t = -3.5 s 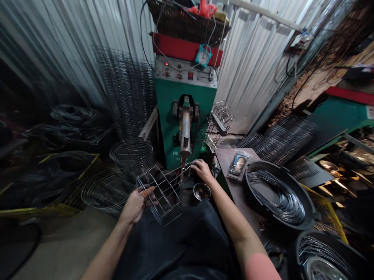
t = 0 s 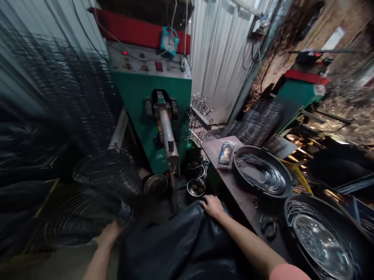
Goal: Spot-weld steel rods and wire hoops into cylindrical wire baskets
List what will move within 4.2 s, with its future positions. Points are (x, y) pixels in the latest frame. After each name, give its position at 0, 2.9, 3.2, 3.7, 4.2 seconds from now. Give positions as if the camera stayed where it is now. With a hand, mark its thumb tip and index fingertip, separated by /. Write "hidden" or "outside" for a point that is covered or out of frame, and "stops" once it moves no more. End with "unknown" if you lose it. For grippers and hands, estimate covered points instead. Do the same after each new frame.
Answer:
right hand: (201, 201)/(203, 199) (200, 201)/(203, 200) (202, 202)/(204, 201) (203, 202)/(205, 202) (195, 225)/(186, 208)

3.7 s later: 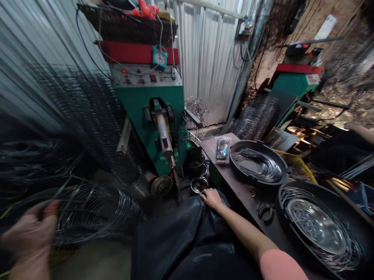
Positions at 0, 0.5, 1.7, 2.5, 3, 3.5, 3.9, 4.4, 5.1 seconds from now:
cylindrical wire basket: hidden (147, 220) hidden (173, 195) (176, 196) (170, 198) (166, 193) (166, 187) (166, 190)
U-shaped steel rod: hidden hidden hidden hidden (280, 145) (235, 166) (198, 175) (184, 173) (187, 176)
right hand: (201, 195)/(204, 195) (186, 204)/(179, 194) (255, 169)/(254, 169) (258, 171)/(256, 169) (291, 142)/(290, 139) (245, 158)/(244, 157) (207, 167)/(206, 168) (196, 167)/(196, 168) (198, 167)/(195, 168)

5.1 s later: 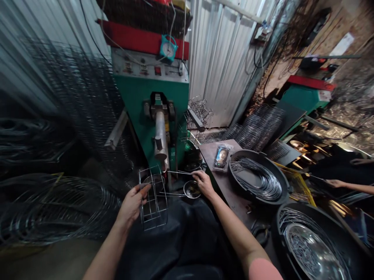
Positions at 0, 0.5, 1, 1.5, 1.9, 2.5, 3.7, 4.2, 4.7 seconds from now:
cylindrical wire basket: (153, 198) (153, 196) (152, 196) (153, 193) (152, 192) (150, 193) (153, 188) (152, 185) (153, 185)
U-shaped steel rod: (180, 184) (177, 185) (175, 183) (176, 181) (177, 179) (183, 179) (178, 176) stops
left hand: (152, 186)/(150, 185) (153, 184)/(150, 184) (152, 182)/(150, 183) (153, 179)/(151, 180) (154, 177)/(151, 178) (154, 176)/(150, 177) (155, 174)/(153, 175) (153, 171)/(150, 173) (154, 169)/(150, 170)
right hand: (193, 175)/(190, 175) (188, 174)/(185, 174) (189, 173)/(186, 172) (190, 171)/(187, 170) (190, 169)/(186, 169) (204, 170)/(201, 166) (181, 172)/(179, 173) (180, 170)/(178, 170) (179, 167)/(177, 168)

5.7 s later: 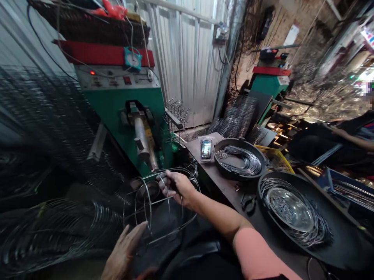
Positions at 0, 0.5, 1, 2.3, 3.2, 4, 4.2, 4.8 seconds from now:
cylindrical wire basket: (159, 206) (153, 220) (137, 213) (142, 212) (149, 196) (150, 195) (150, 192) (150, 189)
U-shaped steel rod: hidden hidden (177, 190) (172, 187) (170, 178) (167, 177) (167, 175) (166, 172)
left hand: (149, 264)/(144, 227) (148, 246)/(140, 226) (133, 220)/(129, 210) (137, 214)/(134, 207) (147, 189)/(142, 187) (146, 184)/(141, 185) (147, 181)/(142, 183) (145, 177)/(141, 180)

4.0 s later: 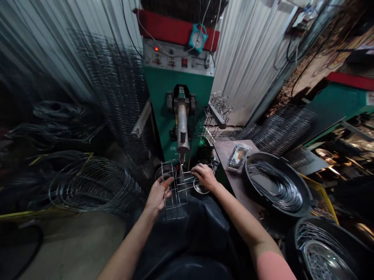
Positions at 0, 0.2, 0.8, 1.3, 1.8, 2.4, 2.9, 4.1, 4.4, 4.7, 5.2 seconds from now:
cylindrical wire basket: (174, 191) (175, 188) (175, 184) (175, 184) (176, 185) (175, 180) (174, 179) (170, 183) (160, 204) (178, 246) (178, 248)
U-shaped steel rod: (194, 177) (194, 175) (194, 171) (195, 173) (198, 173) (195, 170) (194, 168) (194, 176) (198, 188) hidden hidden
left hand: (175, 179)/(169, 177) (176, 176)/(170, 175) (175, 171)/(170, 171) (175, 169)/(170, 170) (176, 171)/(171, 171) (175, 169)/(169, 169) (174, 167)/(169, 168) (166, 177)/(164, 177) (137, 195)/(142, 191) (131, 201)/(125, 180) (171, 181)/(172, 167)
right hand: (192, 172)/(190, 172) (192, 170)/(191, 170) (191, 165)/(190, 165) (191, 166)/(189, 163) (198, 170)/(199, 169) (194, 168)/(197, 170) (194, 164)/(196, 168) (196, 178)/(197, 173) (223, 187)/(219, 183) (188, 191)/(187, 188) (198, 170)/(195, 167)

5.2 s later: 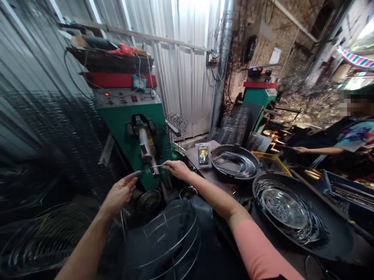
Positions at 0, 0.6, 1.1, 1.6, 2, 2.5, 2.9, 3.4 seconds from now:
left hand: (140, 180)/(140, 173) (149, 188)/(149, 185) (150, 190)/(152, 184) (147, 189)/(152, 184) (145, 189)/(151, 186) (144, 191)/(150, 188) (142, 193)/(150, 187) (143, 183)/(150, 176)
right hand: (162, 168)/(160, 167) (168, 180)/(166, 180) (168, 182)/(163, 181) (166, 177)/(163, 176) (167, 183)/(159, 180) (166, 184)/(160, 183) (165, 184)/(160, 183) (164, 175)/(160, 174)

